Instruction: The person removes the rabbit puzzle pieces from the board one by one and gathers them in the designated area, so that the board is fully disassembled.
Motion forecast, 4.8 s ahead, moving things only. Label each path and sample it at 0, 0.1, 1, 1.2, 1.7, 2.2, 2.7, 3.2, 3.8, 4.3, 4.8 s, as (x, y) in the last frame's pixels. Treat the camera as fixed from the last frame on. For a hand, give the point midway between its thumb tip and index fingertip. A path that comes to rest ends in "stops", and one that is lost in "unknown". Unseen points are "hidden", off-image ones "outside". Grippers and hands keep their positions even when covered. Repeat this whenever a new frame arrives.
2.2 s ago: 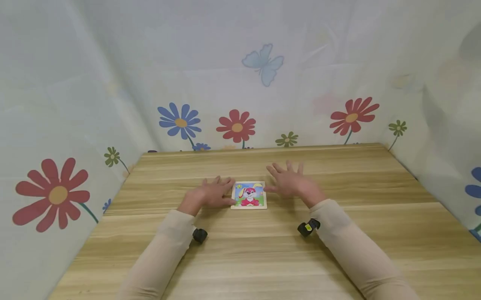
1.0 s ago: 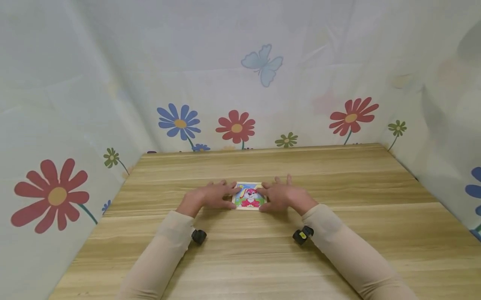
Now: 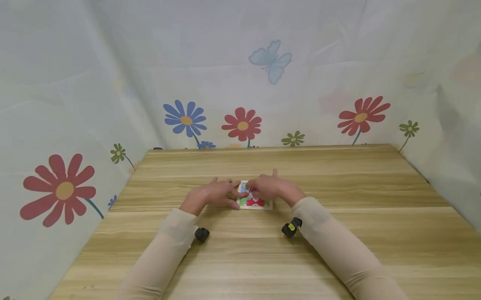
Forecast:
blue corner puzzle piece with yellow patch: (244, 187) (244, 187) (244, 187) (244, 187) (244, 186) (245, 184) (245, 184) (243, 183) (252, 180) (280, 175) (280, 180)
right hand: (244, 189) (244, 188) (240, 187) (239, 186) (240, 187) (242, 183) (240, 183) (238, 185) (247, 179) (273, 175) (273, 180)

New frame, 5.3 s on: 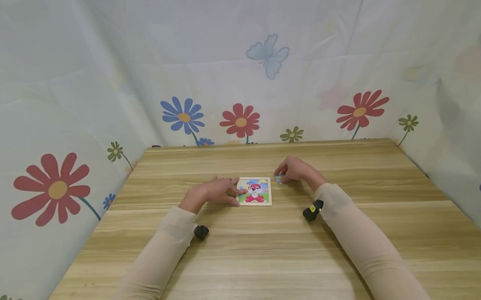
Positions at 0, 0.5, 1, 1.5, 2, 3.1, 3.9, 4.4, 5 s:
blue and pink edge puzzle piece: (254, 183) (254, 183) (254, 183) (253, 181) (253, 181) (255, 176) (266, 172) (271, 171) (289, 172)
right hand: (272, 177) (268, 169) (247, 179) (246, 182) (245, 182) (248, 175) (260, 172) (265, 171) (283, 174)

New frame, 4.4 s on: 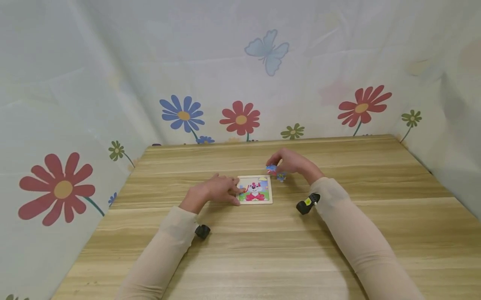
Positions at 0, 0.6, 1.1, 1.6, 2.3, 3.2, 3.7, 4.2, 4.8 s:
blue and pink edge puzzle piece: (271, 169) (289, 170) (291, 174) (290, 175) (290, 176) hidden hidden hidden hidden
right hand: (265, 169) (283, 172) (285, 175) (284, 175) (284, 174) (255, 179) (256, 182) (255, 182) (254, 178)

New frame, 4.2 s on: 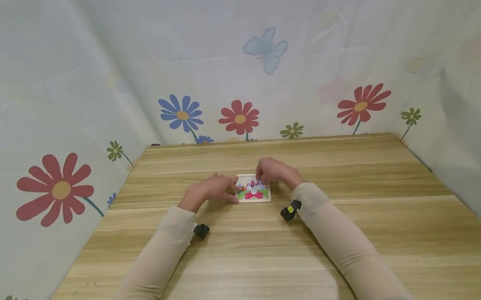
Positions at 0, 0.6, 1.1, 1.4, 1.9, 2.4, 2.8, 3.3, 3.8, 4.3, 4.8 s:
pale blue and yellow corner puzzle piece: (262, 182) (261, 180) (261, 180) (261, 179) (261, 179) (261, 179) (262, 178) (263, 174) (273, 168) (292, 167) (305, 171)
right hand: (255, 181) (253, 177) (254, 179) (253, 178) (254, 178) (254, 178) (256, 176) (256, 169) (267, 163) (286, 163) (298, 168)

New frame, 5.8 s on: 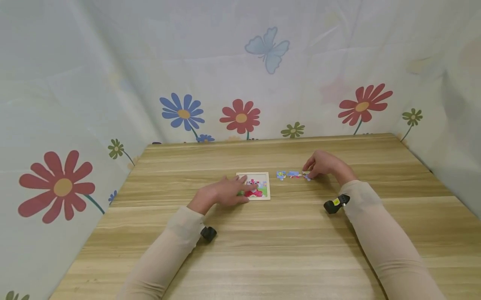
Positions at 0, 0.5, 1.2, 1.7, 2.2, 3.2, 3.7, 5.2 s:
light blue edge puzzle piece with rabbit ear: hidden hidden (243, 183) (243, 183) (242, 183) (243, 182) (243, 182) (277, 178)
left hand: (249, 192) (242, 189) (238, 184) stops
right hand: (300, 173) (300, 173) (282, 166) (245, 180) (243, 184) (242, 182) (243, 179) (274, 176)

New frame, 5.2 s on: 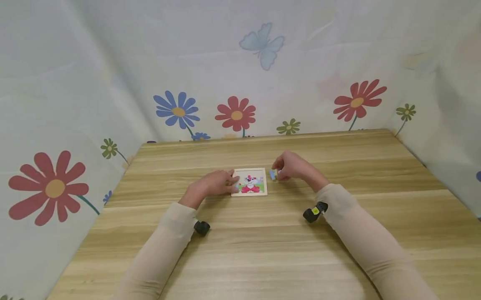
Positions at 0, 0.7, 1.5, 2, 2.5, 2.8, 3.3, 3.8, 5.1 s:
rabbit face puzzle piece: (250, 181) (250, 181) (250, 181) (250, 181) (249, 181) (248, 180) (249, 179) (248, 179) (254, 172)
right hand: (270, 173) (274, 182) (274, 179) (247, 178) (242, 181) (243, 182) (243, 182) (243, 181) (249, 169)

